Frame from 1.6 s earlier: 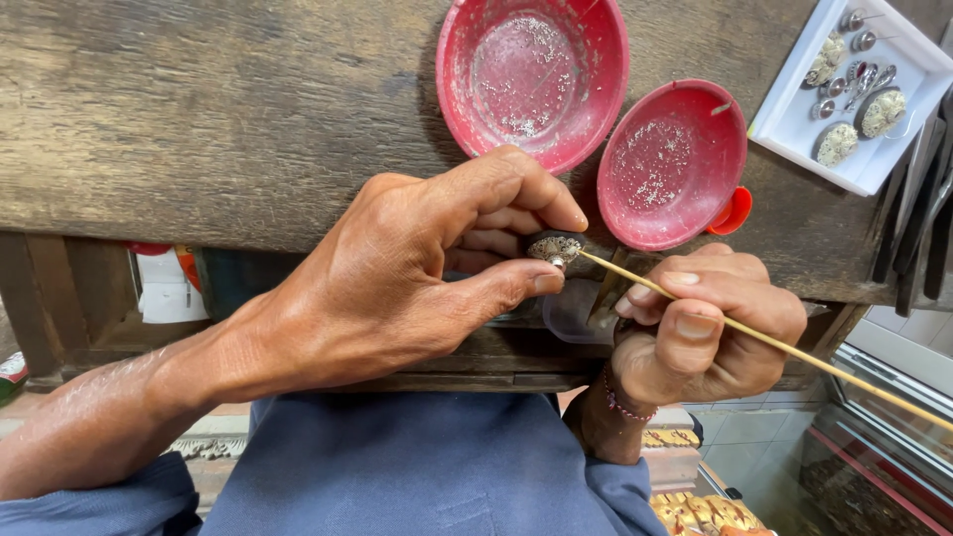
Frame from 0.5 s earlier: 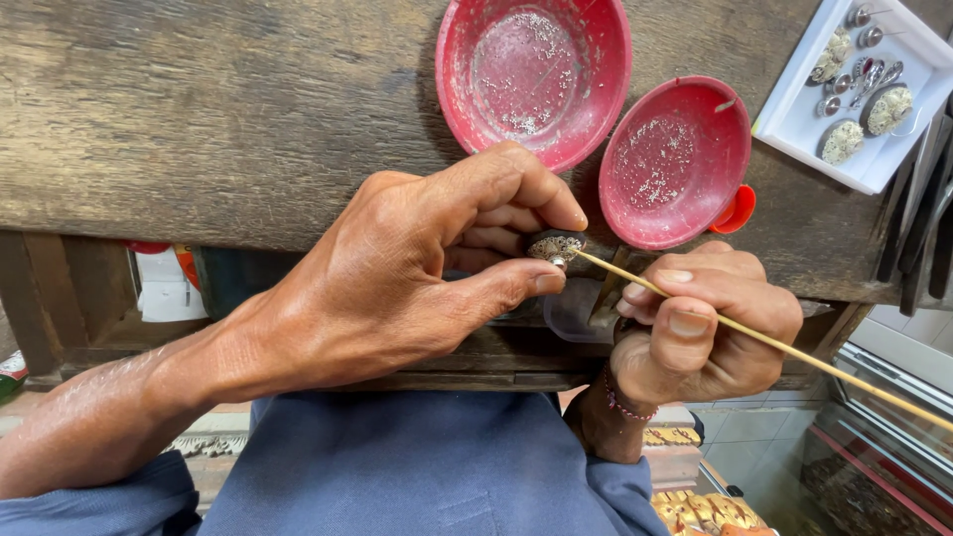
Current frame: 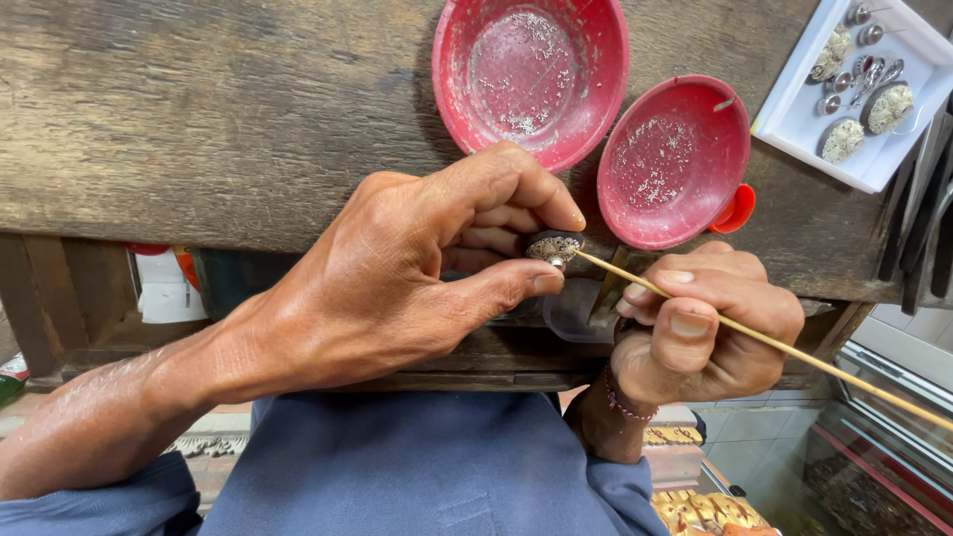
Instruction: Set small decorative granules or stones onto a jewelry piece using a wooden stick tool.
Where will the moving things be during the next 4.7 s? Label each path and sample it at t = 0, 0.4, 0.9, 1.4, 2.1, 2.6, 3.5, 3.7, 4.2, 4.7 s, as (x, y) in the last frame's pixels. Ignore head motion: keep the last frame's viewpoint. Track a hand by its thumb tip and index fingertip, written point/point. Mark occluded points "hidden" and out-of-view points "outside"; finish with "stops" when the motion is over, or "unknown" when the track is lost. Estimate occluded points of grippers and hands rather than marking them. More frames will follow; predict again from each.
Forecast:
thin wooden stick: (765, 339) (766, 338) (770, 339) (782, 357) (780, 353) (780, 351) (777, 350) stops
right hand: (695, 301)/(680, 285) (693, 302)/(681, 286) (703, 304)/(687, 287) (715, 313)/(702, 299) (700, 307)/(687, 290) (704, 310)/(691, 290) (697, 306)/(685, 288) (700, 308)/(691, 292) (704, 310)/(692, 290) (717, 314)/(700, 295)

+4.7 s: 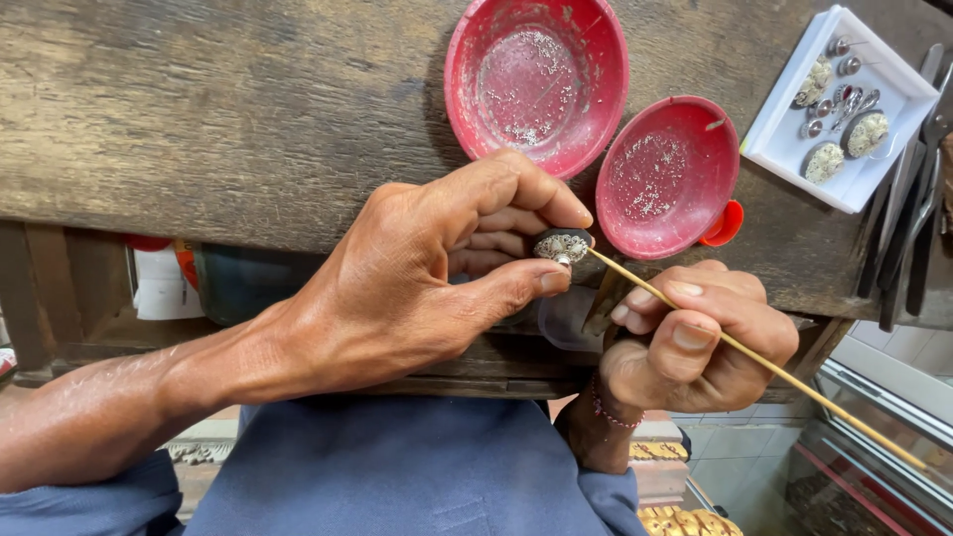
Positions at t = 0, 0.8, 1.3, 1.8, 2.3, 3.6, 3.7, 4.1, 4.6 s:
thin wooden stick: (758, 359) (749, 360) (750, 360) (816, 333) (811, 324) (805, 318) (805, 318) (806, 318) (801, 344)
right hand: (706, 318)/(690, 302) (691, 315)/(676, 299) (690, 314)/(678, 301) (772, 280)/(752, 284) (751, 266)/(745, 275) (737, 259)/(735, 266) (736, 258)/(734, 265) (738, 259)/(736, 265) (753, 297)/(735, 297)

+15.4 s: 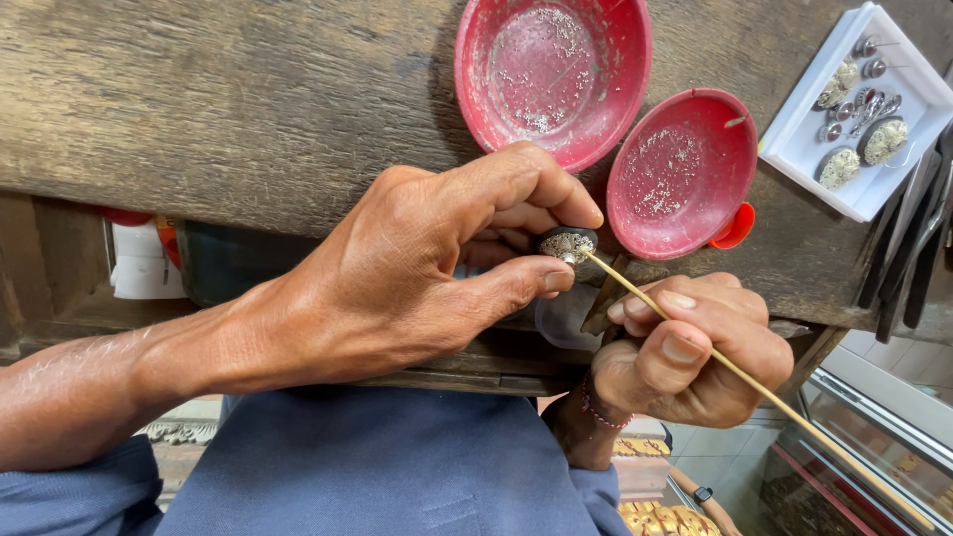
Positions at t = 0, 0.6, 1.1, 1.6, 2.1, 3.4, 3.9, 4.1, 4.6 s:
domed silver ornament on dark base: (567, 244) (568, 244) (567, 244) (568, 245) (567, 245) (569, 275) (569, 258) stops
thin wooden stick: (768, 393) (769, 393) (769, 394) (769, 394) (771, 395) (788, 377) (777, 386) stops
left hand: (562, 280)/(589, 229) (564, 281)/(589, 229) (564, 281)/(591, 229) (566, 281)/(588, 228) (569, 282)/(588, 233) (567, 309)/(597, 270) (565, 296)/(590, 245) stops
right hand: (693, 335)/(685, 318) (694, 332)/(687, 314) (694, 335)/(686, 312) (694, 333)/(687, 314) (699, 332)/(690, 316) (735, 320)/(708, 314) (721, 331)/(698, 318) (707, 335)/(690, 319) (701, 330)/(687, 314)

